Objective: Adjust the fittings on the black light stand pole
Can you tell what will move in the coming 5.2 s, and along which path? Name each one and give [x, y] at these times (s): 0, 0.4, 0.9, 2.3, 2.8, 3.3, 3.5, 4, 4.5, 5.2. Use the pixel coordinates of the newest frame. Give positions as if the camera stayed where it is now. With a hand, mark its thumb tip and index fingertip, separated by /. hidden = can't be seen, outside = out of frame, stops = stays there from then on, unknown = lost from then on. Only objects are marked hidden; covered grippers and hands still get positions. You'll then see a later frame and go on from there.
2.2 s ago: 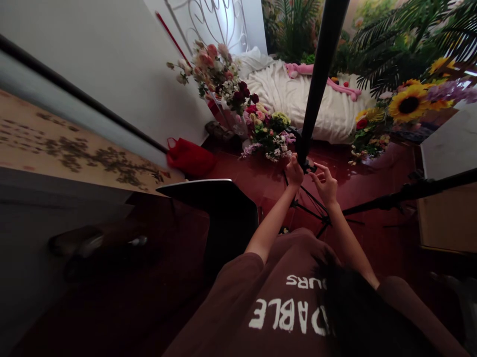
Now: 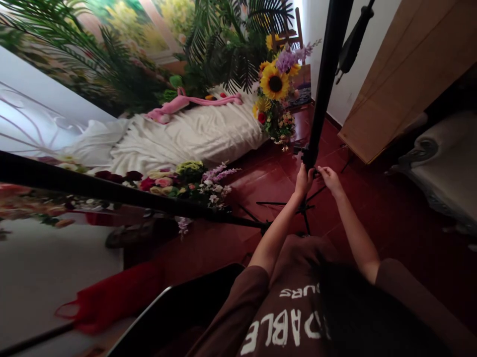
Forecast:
black tripod light stand: [179, 208] [179, 208] [179, 208] [179, 208] [179, 208] [179, 208] [179, 208] [179, 208] [179, 208] [168, 200]
black tripod light stand: [315, 139] [314, 139] [314, 139] [315, 124] [317, 123] [317, 124] [316, 122] [318, 133] stops
left hand: [312, 168]/[310, 164] [312, 168]/[310, 162] [312, 168]/[311, 164] [312, 169]/[310, 166] [313, 169]/[310, 166] [313, 169]/[311, 166] [314, 170]/[311, 164] [254, 220]/[259, 220] [209, 225]/[206, 215] [210, 213]/[209, 205]
right hand: [317, 165]/[318, 172] [320, 174]/[318, 169] [323, 172]/[317, 169] [321, 165]/[318, 160] [320, 170]/[321, 161] [317, 170]/[318, 169] [319, 172]/[321, 172] [294, 195]/[293, 192] [246, 205]/[244, 216] [224, 203]/[225, 211]

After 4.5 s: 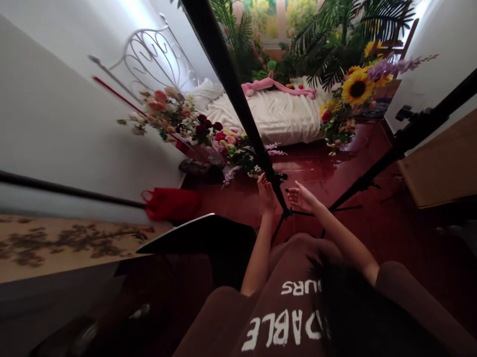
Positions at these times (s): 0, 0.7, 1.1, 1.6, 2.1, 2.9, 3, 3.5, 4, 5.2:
black tripod light stand: [259, 147] [260, 147] [260, 144] [252, 130] [252, 119] [255, 121] [254, 122] [256, 123] [258, 121] [250, 150]
left hand: [267, 181]/[265, 173] [270, 173]/[268, 167] [270, 173]/[270, 167] [264, 154]/[264, 147] [259, 145]/[261, 138] [259, 146]/[264, 138] [257, 145]/[265, 139] [269, 157]/[268, 153] [272, 166]/[265, 159] [371, 178]/[370, 172]
right hand: [295, 182]/[291, 189] [283, 171]/[282, 177] [281, 179]/[283, 175] [282, 188]/[280, 177] [284, 183]/[281, 173] [277, 171]/[284, 182] [277, 169]/[284, 182] [277, 170]/[283, 180] [280, 170]/[283, 183] [381, 184]/[371, 186]

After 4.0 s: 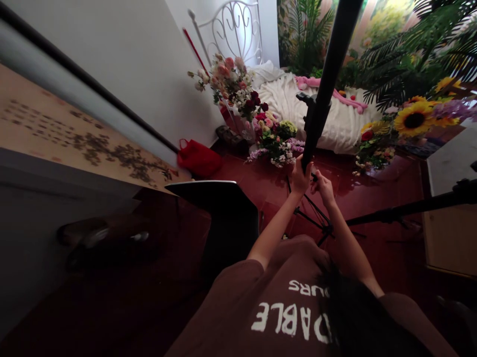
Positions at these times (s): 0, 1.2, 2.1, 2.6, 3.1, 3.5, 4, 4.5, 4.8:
black tripod light stand: [317, 119] [305, 143] stops
black tripod light stand: [451, 199] [468, 189] [466, 190] [462, 190] [459, 189] [472, 189] [444, 196] [432, 198] [424, 200]
left hand: [309, 164]/[305, 155] [401, 215]/[402, 209] [398, 217]/[398, 212] [398, 217]/[397, 212] [399, 218]/[397, 211] [398, 218]/[397, 210] [397, 219]/[398, 207] [397, 218]/[397, 206] [395, 217]/[392, 209]
right hand: [317, 171]/[313, 184] [411, 225]/[396, 223] [407, 222]/[398, 223] [406, 226]/[406, 219] unknown

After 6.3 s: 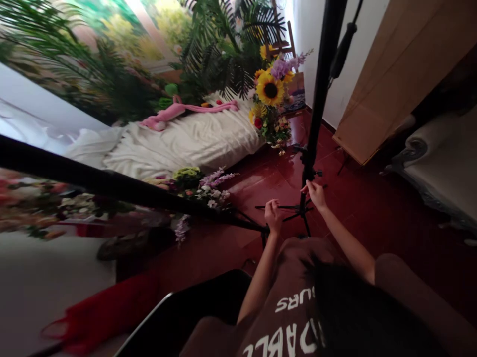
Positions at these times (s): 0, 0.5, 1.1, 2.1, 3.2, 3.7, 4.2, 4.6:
black tripod light stand: [171, 202] [171, 202] [130, 186] [137, 186] [145, 199] [163, 203] [167, 201] [170, 197]
left hand: [276, 198]/[280, 196] [197, 243]/[204, 234] [203, 215]/[208, 207] [207, 214]/[208, 207] [210, 212]/[205, 206] [206, 214]/[207, 205] [206, 215]/[209, 208] [212, 215]/[214, 209]
right hand: [307, 176]/[303, 189] [251, 201]/[257, 212] [227, 203]/[236, 215] [223, 217]/[232, 206] [149, 214]/[141, 188] [178, 223]/[170, 203] [215, 217]/[213, 211] [218, 206]/[221, 202]

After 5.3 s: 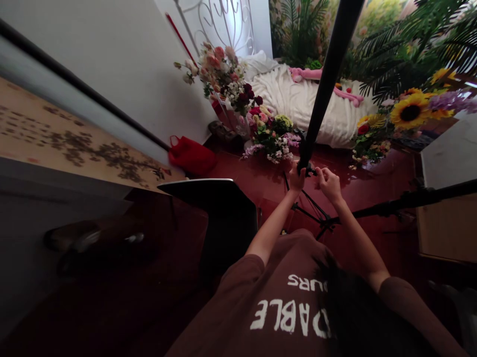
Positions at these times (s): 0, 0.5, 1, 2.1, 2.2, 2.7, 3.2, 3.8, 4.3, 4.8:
black tripod light stand: [312, 135] [311, 137] [302, 150] stops
black tripod light stand: [414, 199] [414, 199] [414, 199] [429, 192] [430, 193] [435, 193] [437, 192] outside [466, 177] [470, 178]
left hand: [304, 168]/[303, 165] [301, 178]/[297, 170] [339, 194]/[340, 193] [396, 209]/[392, 206] [395, 209]/[392, 205] [393, 209]/[392, 204] [392, 208]/[392, 203] [394, 210]/[394, 204] stops
right hand: [316, 168]/[315, 177] [325, 177]/[319, 184] [377, 198]/[368, 204] [402, 217]/[394, 217] [401, 217]/[396, 214] [399, 220]/[401, 216] [405, 207]/[411, 202] [462, 180]/outside [420, 218]/[419, 212] [400, 221]/[402, 216]

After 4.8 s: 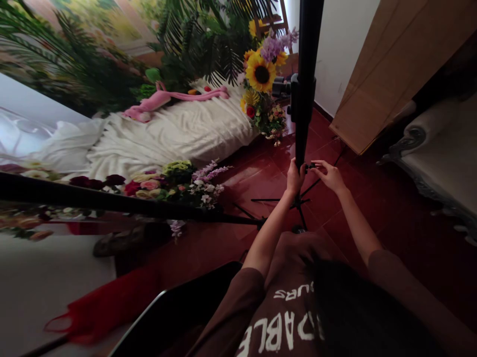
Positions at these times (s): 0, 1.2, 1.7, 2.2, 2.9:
black tripod light stand: [175, 211] [175, 211] [175, 211] [170, 203] [162, 190]
left hand: [304, 164]/[301, 160] [304, 167]/[300, 161] [232, 223]/[233, 221] unknown
right hand: [311, 169]/[311, 162] [312, 160]/[312, 170] [306, 174]/[301, 185] [251, 183]/[253, 198] [214, 193]/[219, 211]

